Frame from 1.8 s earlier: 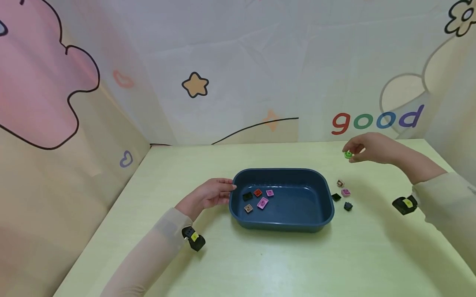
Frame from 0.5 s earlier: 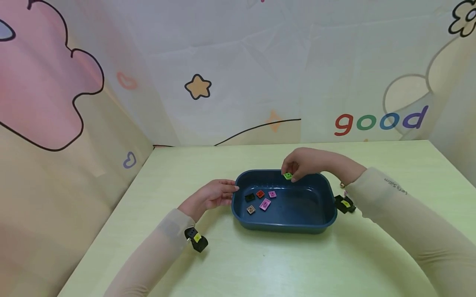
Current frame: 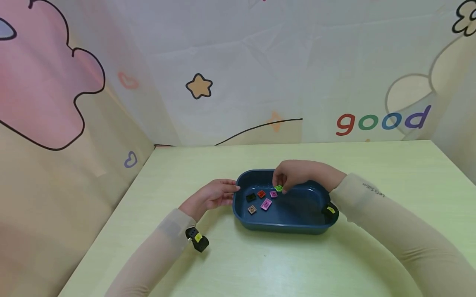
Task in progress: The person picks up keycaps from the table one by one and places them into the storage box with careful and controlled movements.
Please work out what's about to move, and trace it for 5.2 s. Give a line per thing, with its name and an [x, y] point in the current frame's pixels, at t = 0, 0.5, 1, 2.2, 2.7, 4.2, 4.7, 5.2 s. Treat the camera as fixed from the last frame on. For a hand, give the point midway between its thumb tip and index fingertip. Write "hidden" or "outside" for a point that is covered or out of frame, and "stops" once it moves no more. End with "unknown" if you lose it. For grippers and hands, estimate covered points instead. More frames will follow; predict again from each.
green keycap: [279, 188] [275, 195] [276, 202] stops
right hand: [278, 188] [276, 195] [277, 200] [277, 198] [279, 183] [342, 180] [348, 193] [347, 199]

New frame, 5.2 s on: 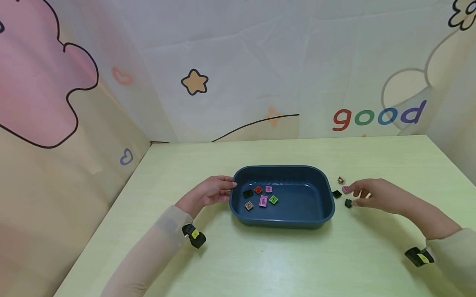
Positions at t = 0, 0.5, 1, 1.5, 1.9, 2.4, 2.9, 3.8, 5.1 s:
dark gray keycap: [348, 203] [348, 203] [347, 202] [348, 203] [351, 201] [354, 198] [355, 188] [346, 170] [308, 163]
right hand: [344, 195] [344, 199] [343, 199] [344, 200] [346, 197] [349, 195] [351, 187] [341, 170] [306, 164]

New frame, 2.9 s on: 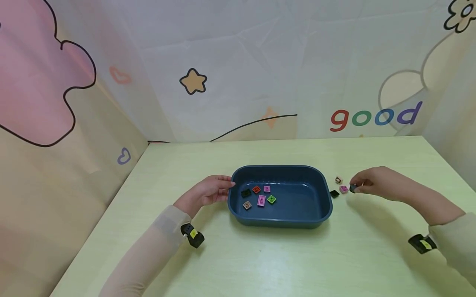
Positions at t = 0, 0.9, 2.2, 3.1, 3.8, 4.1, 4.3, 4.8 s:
dark gray keycap: [353, 188] [343, 169] [306, 163] [277, 176] [263, 188] [256, 190] [254, 191] [248, 197]
right hand: [348, 187] [339, 169] [304, 164] [276, 176] [264, 185] [258, 187] [254, 189] [249, 192]

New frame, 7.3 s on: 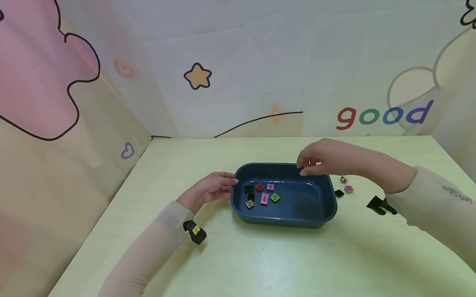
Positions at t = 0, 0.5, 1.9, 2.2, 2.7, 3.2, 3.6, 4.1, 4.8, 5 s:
black keycap: [339, 193] [339, 193] [339, 193] [339, 193] [340, 193] [341, 193] [344, 188] [344, 172] [319, 154] [306, 154]
right hand: [297, 173] [320, 180] [335, 200] [334, 195] [335, 192] [334, 192] [337, 188] [336, 176] [315, 160] [303, 158]

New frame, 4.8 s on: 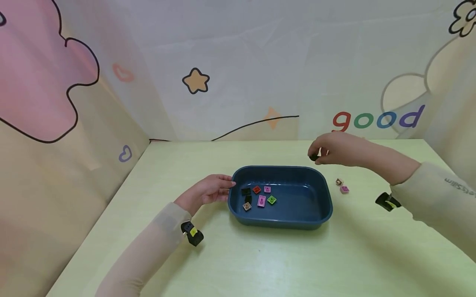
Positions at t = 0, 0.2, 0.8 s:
black keycap: [313, 157] [301, 156] [269, 165]
right hand: [310, 162] [299, 161] [269, 167]

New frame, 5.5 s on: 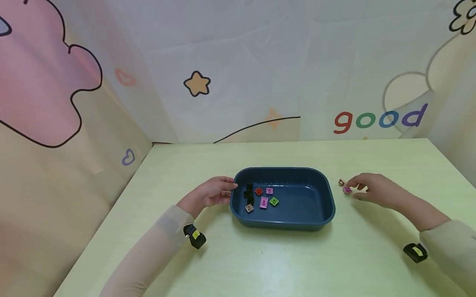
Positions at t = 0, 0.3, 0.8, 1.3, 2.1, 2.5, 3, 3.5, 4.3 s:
pink keycap: [347, 190] [347, 190] [347, 189] [347, 189] [352, 176] [339, 167] [309, 164] [292, 164] [274, 180]
right hand: [344, 190] [342, 189] [341, 188] [341, 188] [345, 176] [333, 168] [306, 165] [290, 166] [274, 179]

